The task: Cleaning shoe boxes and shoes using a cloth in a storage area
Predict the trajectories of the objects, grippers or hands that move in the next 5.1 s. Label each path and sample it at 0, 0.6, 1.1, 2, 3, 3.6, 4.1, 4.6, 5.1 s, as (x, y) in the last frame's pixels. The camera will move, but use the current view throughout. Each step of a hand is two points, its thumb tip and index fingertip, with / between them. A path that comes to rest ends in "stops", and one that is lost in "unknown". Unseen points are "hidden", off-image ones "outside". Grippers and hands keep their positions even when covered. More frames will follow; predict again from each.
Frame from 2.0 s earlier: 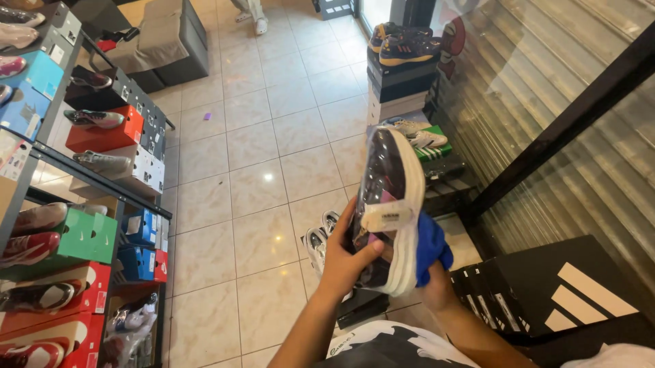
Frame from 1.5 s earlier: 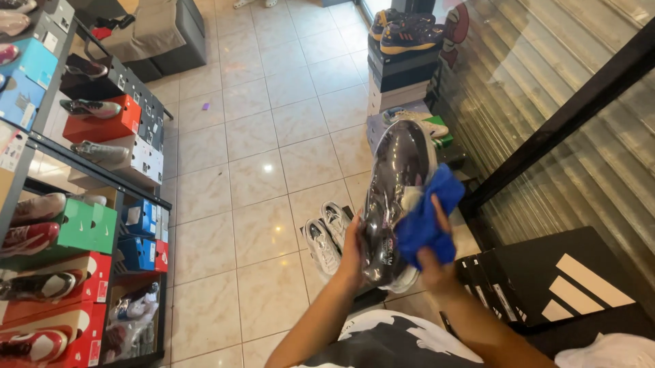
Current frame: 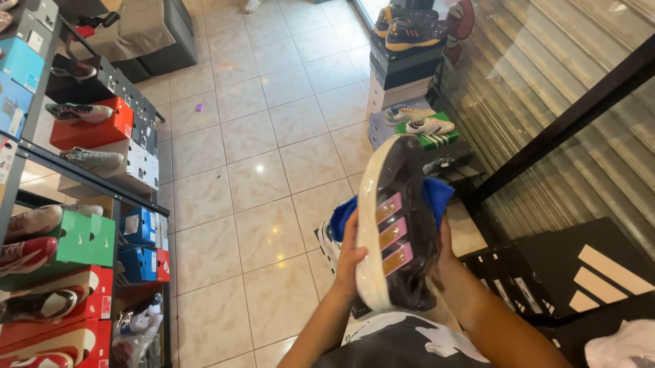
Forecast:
blue cloth: (434, 199) (490, 269) outside (594, 286) (614, 300) (488, 309) (404, 286) (397, 247) (345, 201)
dark sneaker with cream sole: (397, 225) (459, 239) (562, 263) (582, 257) (575, 261) stops
left hand: (359, 249)/(356, 206) (471, 270)/(443, 215) (598, 279)/(584, 253) (608, 267)/(596, 242) (614, 284)/(618, 279) (475, 287)/(472, 287) (350, 260)/(334, 260) (347, 243)/(324, 254) (301, 247)/(316, 225)
right hand: (432, 195)/(418, 183) (476, 278)/(507, 244) (650, 263)/outside (602, 268)/(607, 282) (631, 291)/(627, 276) (482, 293)/(475, 284) (397, 275)/(401, 270) (390, 237)/(390, 233) (358, 240)/(345, 201)

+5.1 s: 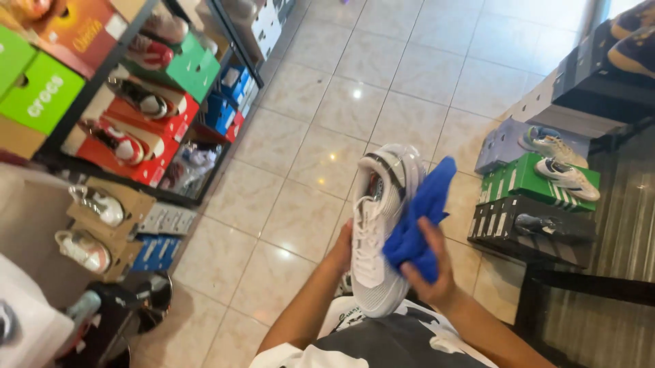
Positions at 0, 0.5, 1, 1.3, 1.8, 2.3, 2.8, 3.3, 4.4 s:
blue cloth: (422, 223) (396, 232) (383, 253) (404, 241) (481, 204) (375, 239) (447, 211) (424, 261) (426, 264)
white mesh sneaker: (383, 230) (377, 210) (377, 215) (398, 196) (395, 226) (366, 191) (372, 228) (382, 226) (377, 236)
left hand: (348, 224)/(375, 210) (356, 189)/(379, 174) (349, 205)/(373, 203) (365, 239)/(366, 175) (371, 269)/(382, 206) (346, 217)/(338, 168) (350, 241)/(356, 191) (340, 234)/(358, 198) (339, 218)/(375, 187)
right hand: (405, 266)/(422, 225) (363, 271)/(404, 222) (350, 292)/(365, 261) (377, 268)/(425, 225) (449, 223)/(487, 182) (350, 260)/(394, 221) (430, 218)/(450, 191) (348, 269)/(395, 234) (359, 279)/(417, 240)

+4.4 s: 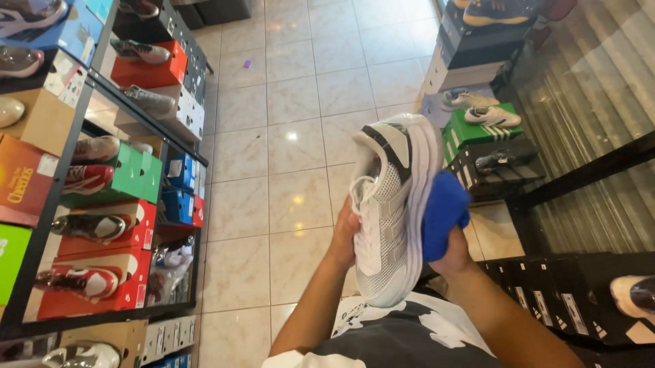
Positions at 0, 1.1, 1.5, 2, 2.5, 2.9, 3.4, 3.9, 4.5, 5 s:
blue cloth: (444, 213) (456, 209) (499, 256) (632, 290) (628, 287) (607, 228) (532, 335) outside outside outside
white mesh sneaker: (395, 210) (404, 222) (464, 204) (552, 270) (579, 251) (515, 226) (510, 285) (640, 360) outside outside
left hand: (356, 213)/(368, 179) (403, 238)/(374, 192) (499, 244)/(427, 177) (552, 245)/(565, 247) (557, 254)/(549, 225) (525, 264)/(527, 214) (521, 259)/(532, 243) outside outside outside
right hand: (399, 257)/(426, 199) (431, 229)/(425, 200) (516, 269)/(497, 239) (608, 305)/(618, 277) (594, 296)/(648, 258) (554, 233)/(615, 203) (558, 317)/(547, 312) outside outside outside

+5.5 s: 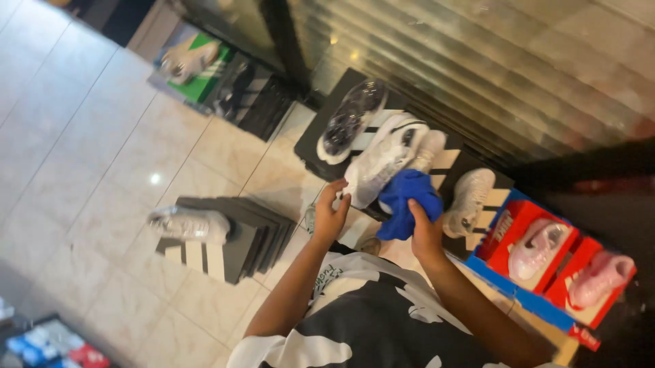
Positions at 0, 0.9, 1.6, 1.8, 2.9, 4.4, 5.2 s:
blue cloth: (408, 202) (231, 261) (198, 221) (200, 220) (185, 265) (78, 334) (199, 331)
white mesh sneaker: (189, 225) (189, 225) (182, 225) (181, 225) (165, 301) (110, 350) (115, 355)
left hand: (350, 195)/(349, 183) (211, 264)/(211, 261) (190, 228)/(192, 236) (188, 230)/(185, 236) (113, 332)/(163, 284) (155, 366)/outside outside/(19, 345)
right hand: (410, 198)/(424, 189) (204, 264)/(225, 248) (175, 226)/(190, 210) (178, 227)/(195, 212) (177, 285)/(179, 258) outside/(48, 331) (171, 347)/(153, 304)

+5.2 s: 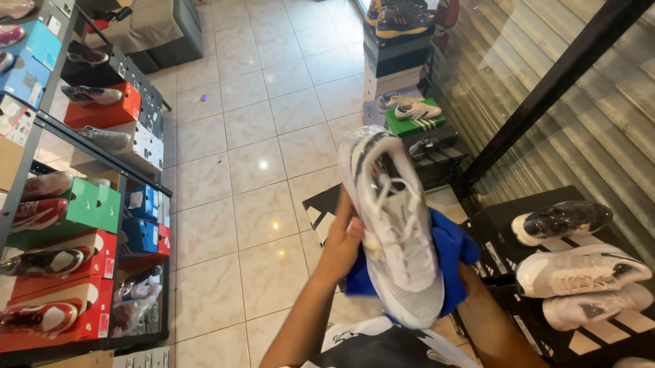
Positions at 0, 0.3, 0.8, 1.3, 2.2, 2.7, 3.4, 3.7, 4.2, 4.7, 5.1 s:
blue cloth: (448, 261) (407, 240) (447, 238) (454, 223) (397, 241) (371, 306) (508, 330) outside (546, 335) (558, 280) (571, 268)
white mesh sneaker: (393, 227) (359, 204) (410, 202) (401, 212) (373, 200) (345, 195) (440, 274) (520, 313) (577, 267) (595, 236) (592, 235)
left hand: (365, 213)/(357, 174) (363, 235)/(339, 211) (388, 260)/(351, 210) (375, 255)/(378, 212) (370, 264)/(333, 213) (334, 265)/(324, 210) (384, 258)/(411, 239) (475, 240)/(505, 251) (607, 217)/(597, 220) (621, 223)/(601, 208) (594, 225)/(584, 213)
right hand: (417, 255)/(419, 219) (377, 298)/(379, 247) (412, 259)/(422, 228) (451, 234)/(442, 218) (368, 277)/(395, 228) (374, 300)/(404, 261) (522, 326)/(513, 319) outside/(545, 361) (549, 318)/(554, 326) (563, 264)/(566, 287) (574, 248)/(586, 276)

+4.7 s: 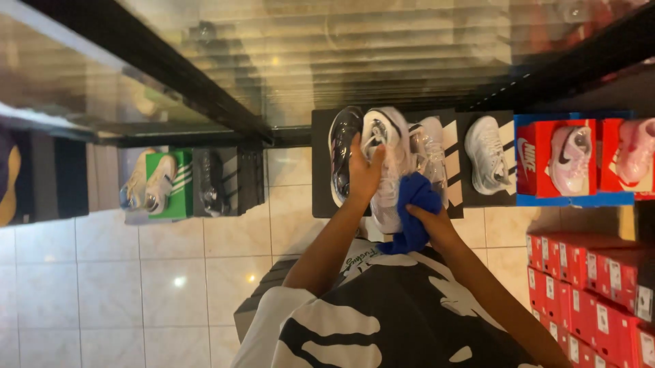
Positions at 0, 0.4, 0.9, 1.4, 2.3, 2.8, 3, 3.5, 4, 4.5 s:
blue cloth: (414, 212) (411, 210) (429, 204) (432, 204) (419, 294) (321, 358) (288, 339) (262, 310) (243, 318) (279, 303)
white mesh sneaker: (388, 169) (385, 169) (384, 170) (379, 173) (377, 194) hidden hidden hidden hidden hidden
black shoe box with white stripes: (256, 312) (256, 312) (256, 312) (256, 312) (256, 312) (256, 312) (256, 312) (302, 299) stops
left hand: (385, 149)/(359, 137) (374, 152)/(356, 140) (374, 155)/(358, 139) (359, 169)/(350, 153) (390, 302)/(380, 288) outside/(306, 367) outside (250, 357)/(252, 357) stops
right hand: (404, 208)/(420, 196) (396, 204)/(419, 187) (417, 198)/(439, 181) (420, 199)/(441, 179) (419, 285)/(407, 269) outside/(310, 339) (300, 358)/(282, 323) (275, 326)/(253, 320) (239, 339)/(239, 323) (288, 319)/(265, 304)

